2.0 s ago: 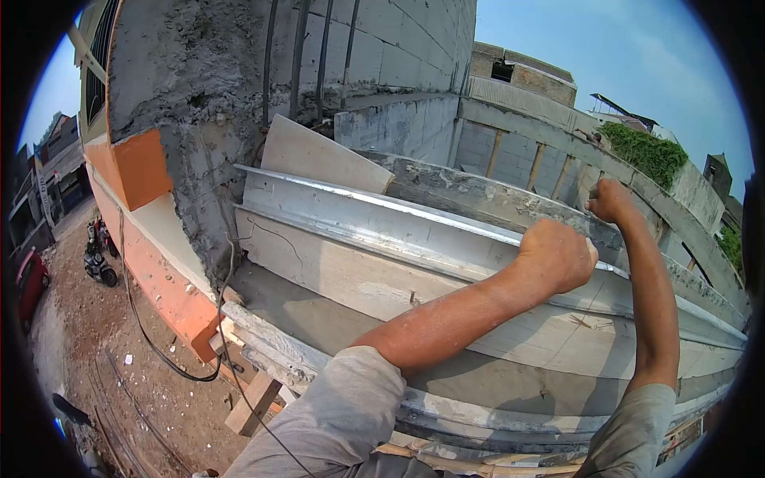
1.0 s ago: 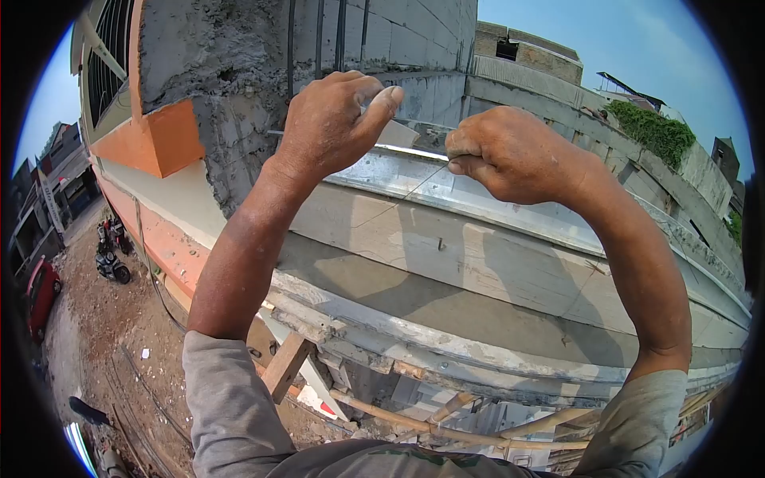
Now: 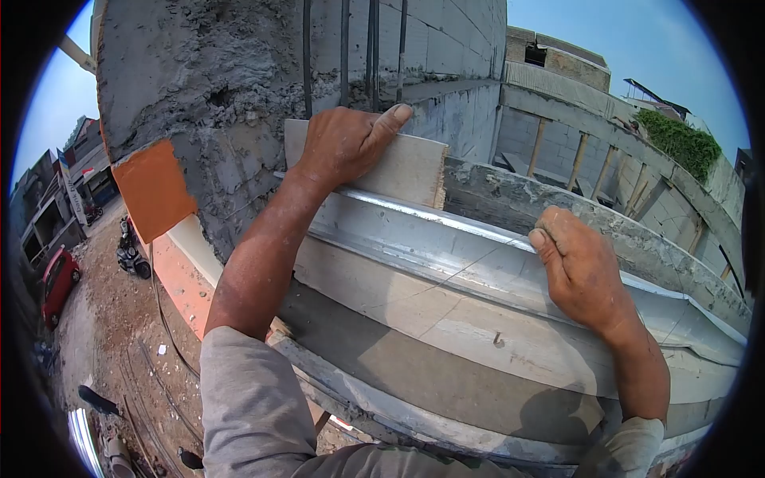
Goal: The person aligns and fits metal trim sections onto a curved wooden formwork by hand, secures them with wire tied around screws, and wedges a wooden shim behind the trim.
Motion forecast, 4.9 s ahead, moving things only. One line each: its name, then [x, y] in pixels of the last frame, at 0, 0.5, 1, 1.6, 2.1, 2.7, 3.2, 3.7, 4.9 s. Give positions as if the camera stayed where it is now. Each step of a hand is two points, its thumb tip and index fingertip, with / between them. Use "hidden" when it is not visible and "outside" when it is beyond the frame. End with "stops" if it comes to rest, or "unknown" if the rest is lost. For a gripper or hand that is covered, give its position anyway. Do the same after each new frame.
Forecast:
thin tie wire: [460, 270] [456, 266] [441, 288] [455, 245] [437, 229] [421, 223] [418, 232] [419, 228] [419, 235]
left hand: [409, 116]/[372, 151] [407, 128]/[377, 146] [392, 134]/[359, 146] [393, 132]/[354, 145] [389, 133]/[341, 149] [388, 139]/[335, 150] [385, 134]/[335, 146] stops
right hand: [537, 237]/[544, 235] [525, 232]/[546, 246] [421, 176]/[450, 199] [494, 203]/[546, 204] [449, 151]/[483, 144] [451, 140]/[478, 135] [466, 156]/[472, 155] [467, 173]/[463, 170] [462, 154]/[461, 154]

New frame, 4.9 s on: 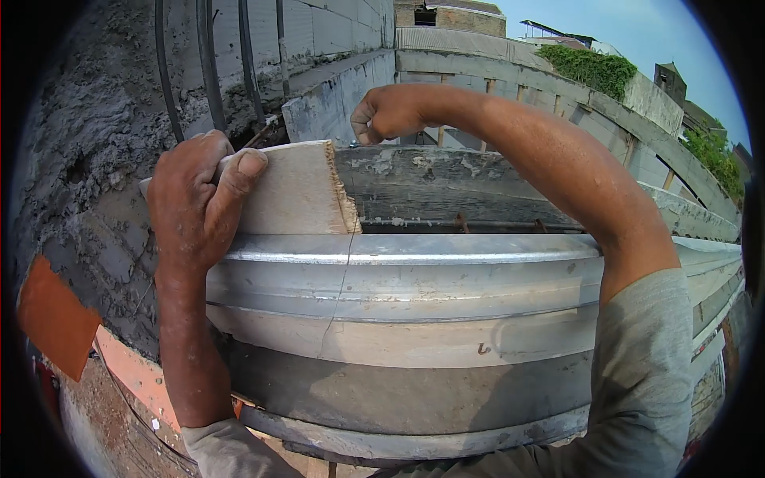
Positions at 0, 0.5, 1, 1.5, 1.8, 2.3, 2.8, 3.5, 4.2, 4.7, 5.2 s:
small plywood shim: [275, 194] [189, 233] [230, 225] [377, 258] [378, 229] [658, 448] [658, 448] hidden hidden hidden hidden
thin tie wire: [350, 249] [363, 240] [358, 240] [333, 266] hidden hidden hidden hidden hidden hidden hidden
left hand: [264, 157]/[211, 185] [273, 150]/[222, 179] [250, 141]/[219, 175] [239, 138]/[229, 149] [245, 120]/[240, 139] [469, 152]/[420, 128] [663, 243]/[634, 220] [639, 219]/[608, 191] [719, 232]/[699, 214] [684, 199]/[665, 177] [694, 211]/[679, 193]
right hand: [375, 138]/[374, 139] [344, 132]/[343, 131] [401, 137]/[400, 141] [459, 173]/[433, 150] [677, 248]/[677, 213] [674, 373]/[685, 356] [660, 413]/[670, 397] outside outside outside outside

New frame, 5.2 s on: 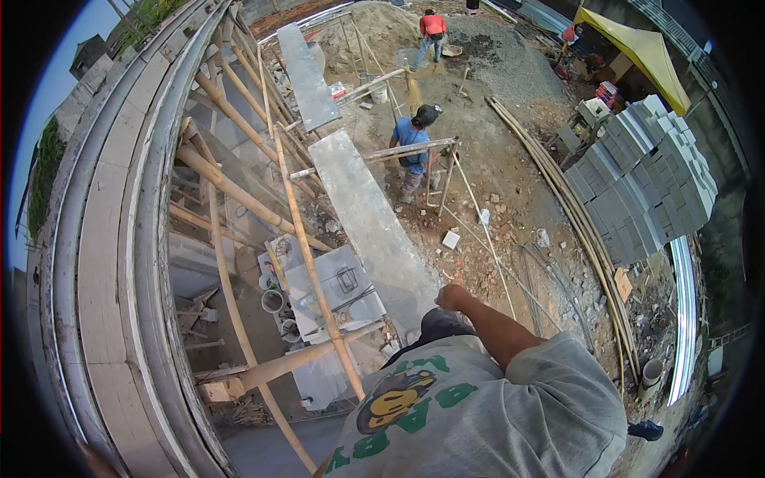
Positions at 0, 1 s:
right hand: [435, 302]/[443, 299] [477, 244]/[480, 247]

